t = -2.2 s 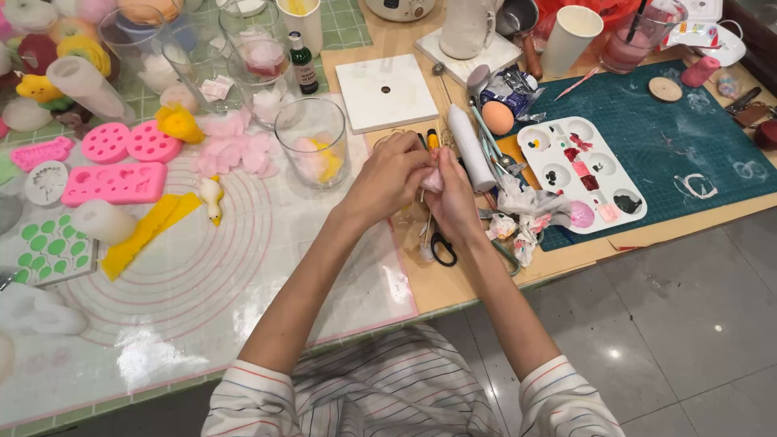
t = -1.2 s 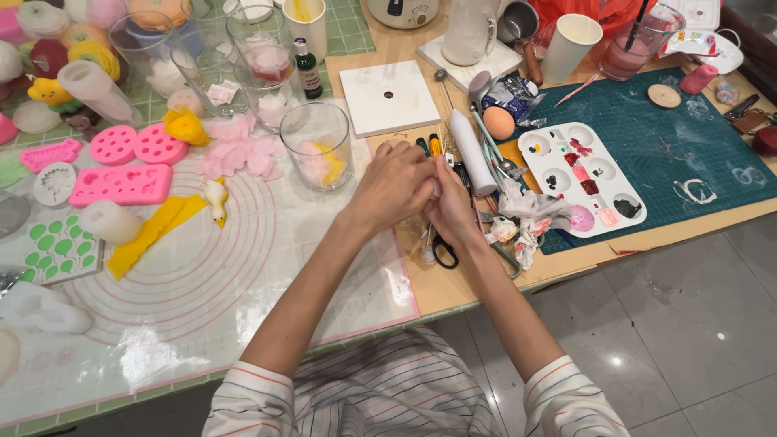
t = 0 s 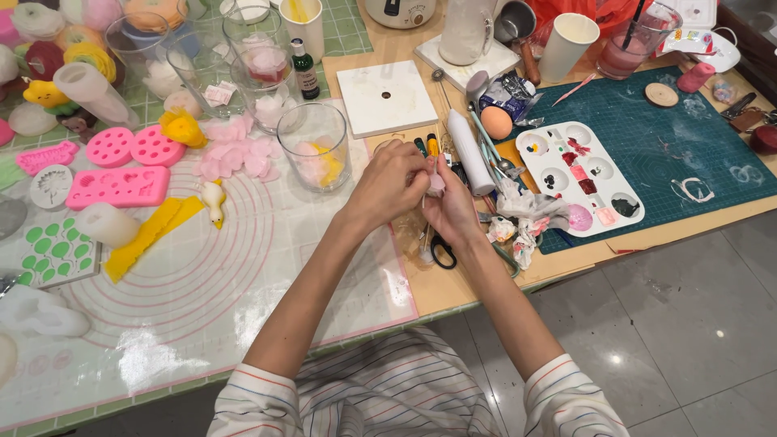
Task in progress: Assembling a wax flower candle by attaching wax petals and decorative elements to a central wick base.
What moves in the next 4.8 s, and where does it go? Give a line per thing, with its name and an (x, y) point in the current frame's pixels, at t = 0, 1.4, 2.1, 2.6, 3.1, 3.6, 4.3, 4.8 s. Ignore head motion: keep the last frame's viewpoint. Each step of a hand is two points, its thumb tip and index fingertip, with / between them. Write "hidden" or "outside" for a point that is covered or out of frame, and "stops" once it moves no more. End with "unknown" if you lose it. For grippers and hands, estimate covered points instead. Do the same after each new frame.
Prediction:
thin pink wax petal: hidden hidden hidden hidden (327, 117) (403, 134) (403, 150) (403, 160)
left hand: (422, 175)/(425, 174) (311, 137)/(317, 132) (311, 146)/(316, 135) (317, 145)/(324, 141) (329, 103)/(341, 99) (394, 135)/(407, 125) (396, 163)/(398, 148) (397, 160)/(401, 148)
right hand: (445, 156)/(426, 161) (433, 165)/(423, 165) (429, 171)/(425, 166) (430, 171)/(427, 165) (439, 161)/(430, 165) (435, 168)/(429, 165) (444, 158)/(430, 148) (450, 154)/(425, 146)

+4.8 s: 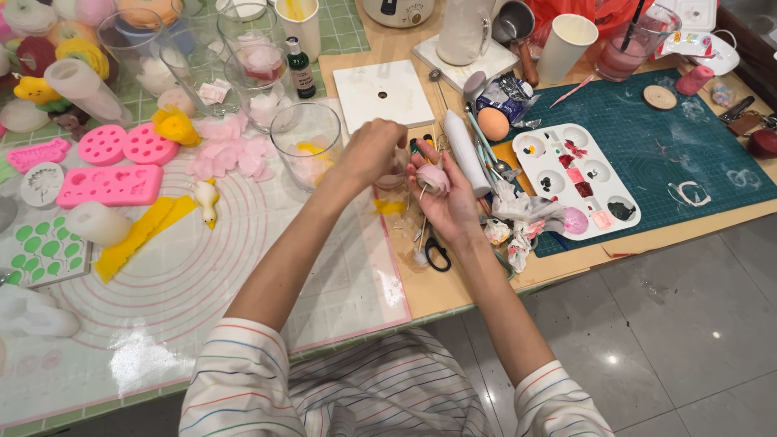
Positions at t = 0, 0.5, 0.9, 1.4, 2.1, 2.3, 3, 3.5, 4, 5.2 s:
pink wax flower with wick: (432, 180) (435, 179) (433, 180) (427, 182) (434, 185) (435, 183) (428, 187) (428, 186) (430, 187) (417, 188)
thin pink wax petal: (399, 158) (407, 158) (414, 158) (425, 157) hidden hidden hidden hidden hidden hidden
left hand: (394, 158)/(398, 146) (385, 150)/(386, 143) (385, 155)/(382, 145) (418, 153)/(422, 147) (416, 189)/(426, 185) (414, 188)/(423, 184) (417, 183)/(427, 171) (415, 178)/(425, 163) (421, 182)/(431, 169) (398, 184)/(408, 172)
right hand: (447, 152)/(422, 144) (447, 151)/(425, 150) (447, 153)/(424, 151) (445, 152)/(418, 154) (443, 154)/(412, 154) (442, 159)/(412, 148) (441, 155)/(408, 148) (443, 154)/(412, 157) (444, 155)/(417, 161) (439, 160)/(410, 158)

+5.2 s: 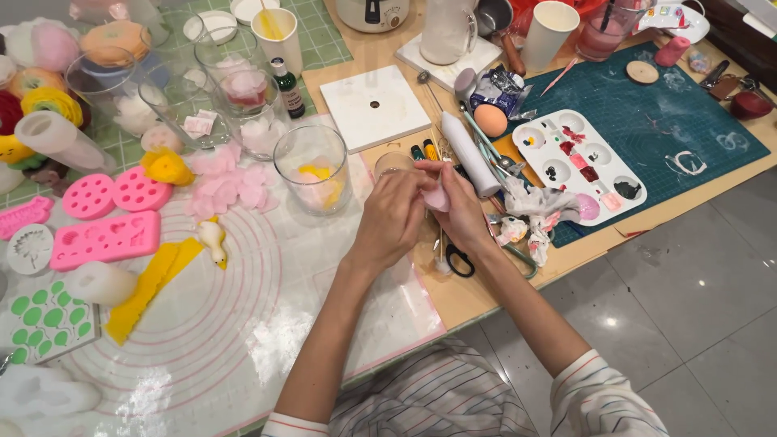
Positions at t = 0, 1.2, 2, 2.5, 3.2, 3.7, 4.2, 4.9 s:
left hand: (419, 197)/(428, 184) (419, 202)/(426, 190) (428, 202)/(432, 192) (420, 199)/(417, 174) (419, 204)/(415, 181) (422, 199)/(416, 191) (423, 194)/(420, 187) (428, 210)/(429, 176)
right hand: (450, 165)/(419, 166) (446, 165)/(413, 165) (444, 167)/(410, 168) (441, 165)/(415, 165) (436, 166)/(396, 179) (431, 174)/(401, 184) (435, 167)/(395, 168) (445, 164)/(409, 161)

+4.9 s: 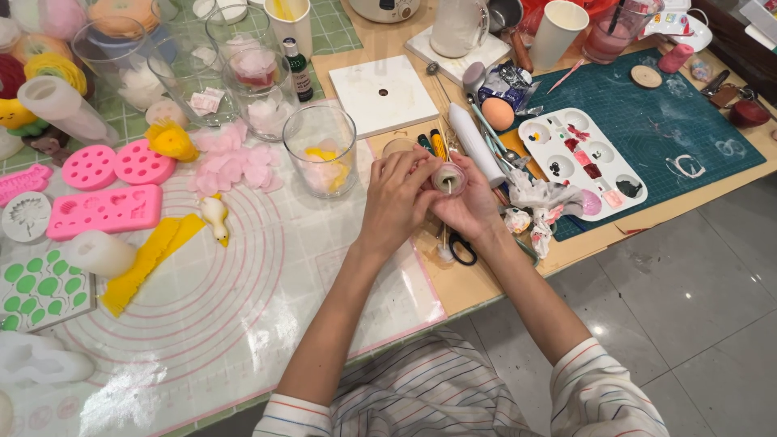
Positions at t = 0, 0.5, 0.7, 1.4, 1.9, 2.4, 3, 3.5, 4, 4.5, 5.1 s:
left hand: (437, 197)/(440, 162) (429, 182)/(430, 169) (434, 185)/(431, 171) (435, 186)/(431, 172) (431, 181)/(429, 170) (422, 177)/(425, 156) (411, 201)/(414, 194) (435, 179)/(426, 173) (434, 185)/(429, 174) (430, 187)/(427, 180) (427, 177)/(424, 173)
right hand: (455, 153)/(419, 148) (457, 155)/(418, 142) (460, 158)/(417, 143) (460, 159)/(422, 139) (458, 159)/(422, 138) (453, 159)/(416, 142) (460, 156)/(433, 137) (462, 149)/(443, 147) (455, 155)/(439, 152) (458, 151)/(451, 154) (456, 153)/(448, 156)

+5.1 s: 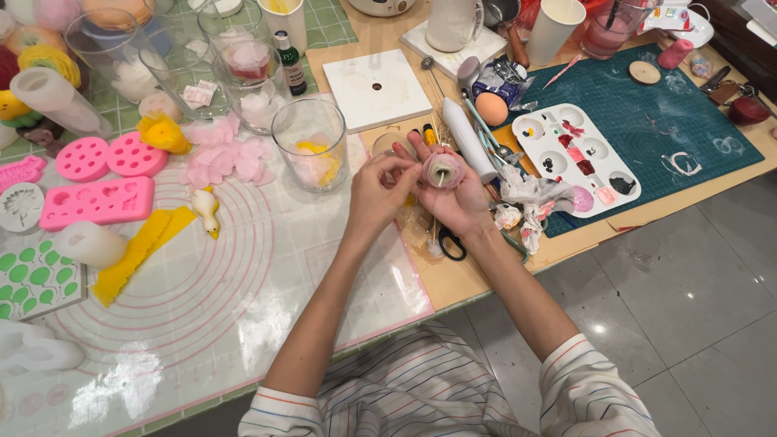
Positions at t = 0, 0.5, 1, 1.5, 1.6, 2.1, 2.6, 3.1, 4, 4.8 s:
pink wax flower with wick: (444, 170) (438, 173) (438, 175) (435, 181) (435, 181) (434, 182) (434, 180) (434, 180) (452, 168) (446, 168)
left hand: (418, 171)/(416, 168) (417, 169)/(417, 159) (311, 117)/(318, 112) (311, 139)/(313, 136) (310, 139)/(312, 136) (304, 172)/(308, 152) (307, 135)/(302, 127) (305, 130)/(307, 119) (375, 127)/(390, 113) (395, 163)/(394, 140)
right hand: (448, 148)/(439, 150) (443, 149)/(428, 152) (440, 151)/(431, 149) (434, 157)/(424, 154) (434, 156)/(424, 153) (434, 156)/(425, 154) (434, 156)/(426, 153) (434, 156)/(426, 153) (462, 146)/(443, 142) (462, 141)/(448, 141)

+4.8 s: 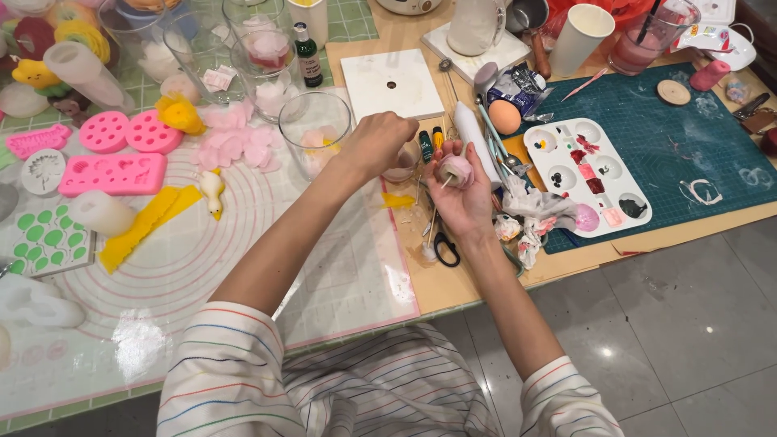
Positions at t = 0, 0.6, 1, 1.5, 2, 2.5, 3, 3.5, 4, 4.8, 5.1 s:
pink wax flower with wick: (454, 171) (451, 171) (451, 171) (440, 178) (441, 182) (438, 182) (439, 183) (443, 186) (441, 182) stops
thin pink wax petal: hidden (407, 141) (416, 156) (445, 151) hidden hidden hidden hidden hidden hidden hidden
left hand: (404, 161)/(405, 138) (402, 148)/(405, 127) (405, 155)/(413, 142) (440, 153)/(444, 141) (436, 186)/(448, 171) (436, 175)/(441, 162) (429, 184)/(436, 172) (436, 186)/(444, 171) (427, 179)/(442, 164) (424, 170)/(439, 151) (420, 167)/(435, 153)
right hand: (473, 145)/(459, 144) (468, 147)/(451, 151) (467, 145)/(451, 152) (452, 152)/(431, 148) (450, 153)/(436, 163) (445, 157)/(424, 153) (448, 157)/(433, 155) (447, 157)/(434, 161) (450, 156)/(442, 164) (455, 151)/(434, 151) (453, 151)/(432, 151)

